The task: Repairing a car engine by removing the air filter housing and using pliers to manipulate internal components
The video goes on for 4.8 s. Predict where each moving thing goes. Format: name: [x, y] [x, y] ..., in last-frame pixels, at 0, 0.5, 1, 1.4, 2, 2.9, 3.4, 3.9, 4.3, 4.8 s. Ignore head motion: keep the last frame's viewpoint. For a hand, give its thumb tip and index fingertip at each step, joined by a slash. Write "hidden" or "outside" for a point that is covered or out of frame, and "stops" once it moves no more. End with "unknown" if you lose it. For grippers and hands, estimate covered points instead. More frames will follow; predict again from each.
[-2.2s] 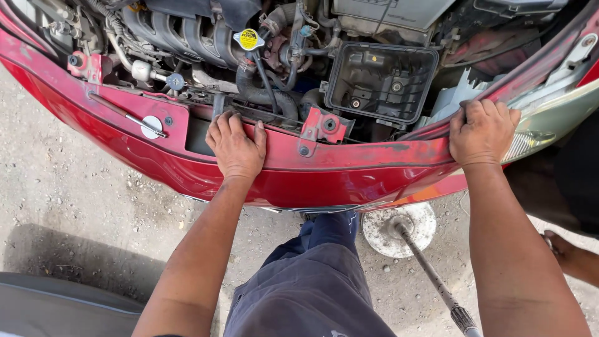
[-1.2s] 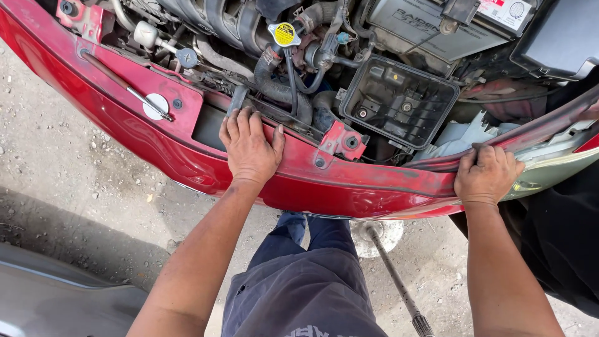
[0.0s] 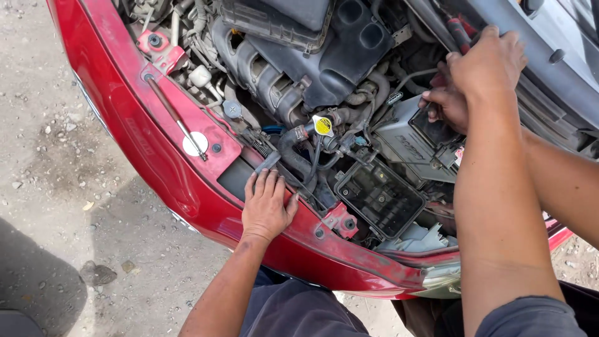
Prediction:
red and black handled pliers: [461, 34] [500, 62] [356, 257] [387, 239] [364, 180] [346, 186] [340, 179] [341, 178] [333, 180] [331, 177]
left hand: [297, 194]/[282, 177] [298, 196]/[282, 181] [327, 232]/[337, 230] [355, 248]/[363, 238] [297, 173]/[298, 164] [293, 175]/[294, 164] stops
right hand: [456, 52]/[484, 40] [489, 89]/[499, 90] [364, 278]/[370, 268] [412, 235]/[416, 235] [385, 173]/[391, 170] [352, 177]/[358, 160] [340, 170]/[349, 158] [338, 172]/[349, 154] [333, 169]/[336, 168] [333, 165]/[337, 162]

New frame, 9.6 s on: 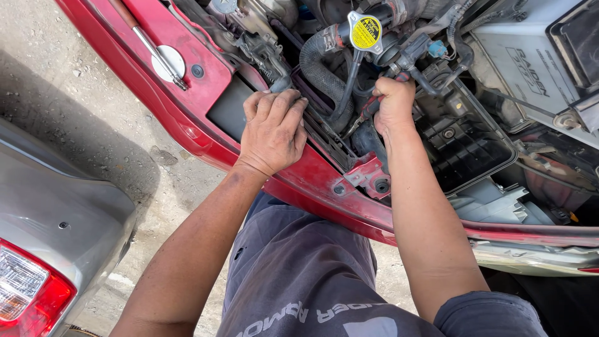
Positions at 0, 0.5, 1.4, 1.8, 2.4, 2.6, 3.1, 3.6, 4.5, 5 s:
right hand: [376, 87]/[385, 77] [382, 88]/[397, 80] [386, 87]/[402, 81] [389, 87]/[394, 86] [395, 83]/[411, 85] [390, 85]/[407, 88] [391, 88]/[400, 85] [389, 96]/[398, 90] [372, 95]/[384, 86] [374, 89]/[387, 82]

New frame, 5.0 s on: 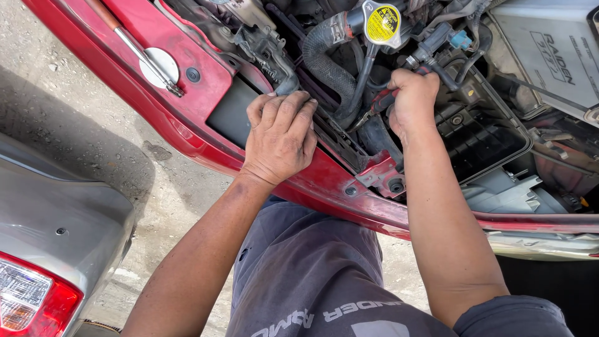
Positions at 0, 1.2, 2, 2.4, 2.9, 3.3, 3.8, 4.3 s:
red and black handled pliers: [383, 100] [384, 95] [376, 93] [385, 97] [390, 99] [389, 107] [416, 125] [431, 117]
left hand: [310, 121]/[316, 103] [314, 120]/[319, 104] [313, 119]/[319, 103] [314, 120]/[320, 103] [315, 121]/[321, 104] [315, 125]/[321, 110] [392, 122]/[386, 109] [411, 131]/[384, 133]
right hand: [383, 84]/[397, 75] [383, 76]/[395, 79] [382, 65]/[396, 70] [385, 77]/[402, 79] [386, 80]/[396, 70] [384, 97]/[389, 89] [441, 106]/[437, 109] [442, 158]/[515, 134]

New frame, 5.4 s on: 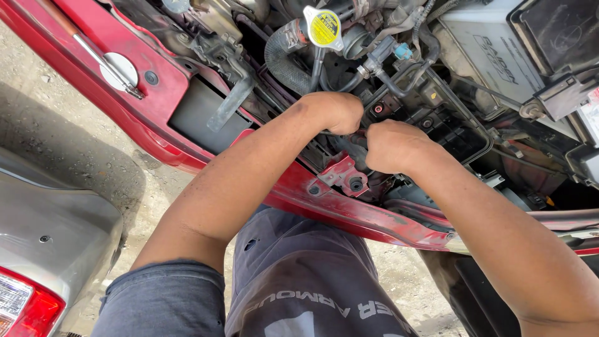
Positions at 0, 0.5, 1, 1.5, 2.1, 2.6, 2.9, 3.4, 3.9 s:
left hand: [354, 126]/[341, 130] [335, 128]/[331, 126] [340, 134]/[337, 130] [344, 141]/[342, 134] [348, 148]/[344, 137] [339, 150]/[336, 132] [342, 159]/[334, 130] [341, 153]/[343, 136] [348, 156]/[340, 136]
right hand: [378, 148]/[382, 159] [366, 145]/[371, 148] [366, 145]/[371, 147] [373, 144]/[374, 141] [375, 151]/[368, 141] [374, 149]/[371, 147] [369, 139]/[374, 143] [369, 153]/[363, 135] [376, 157]/[377, 152]

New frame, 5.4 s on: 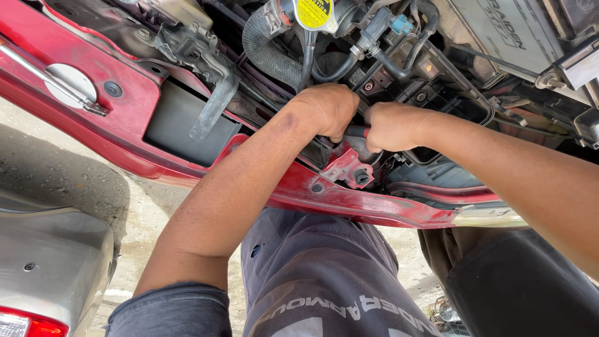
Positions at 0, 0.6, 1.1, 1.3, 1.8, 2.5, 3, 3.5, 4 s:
left hand: [338, 139]/[339, 125] [337, 142]/[336, 121] [346, 133]/[342, 120] [359, 126]/[359, 129] [251, 108]/[259, 90] [243, 110]/[253, 96] stops
right hand: [375, 148]/[374, 136] [378, 141]/[385, 145] [374, 146]/[381, 142] [380, 138]/[381, 137] [381, 135]/[381, 134] [377, 133]/[372, 122] [381, 134]/[373, 130] [383, 139]/[371, 130] [381, 139]/[374, 135]

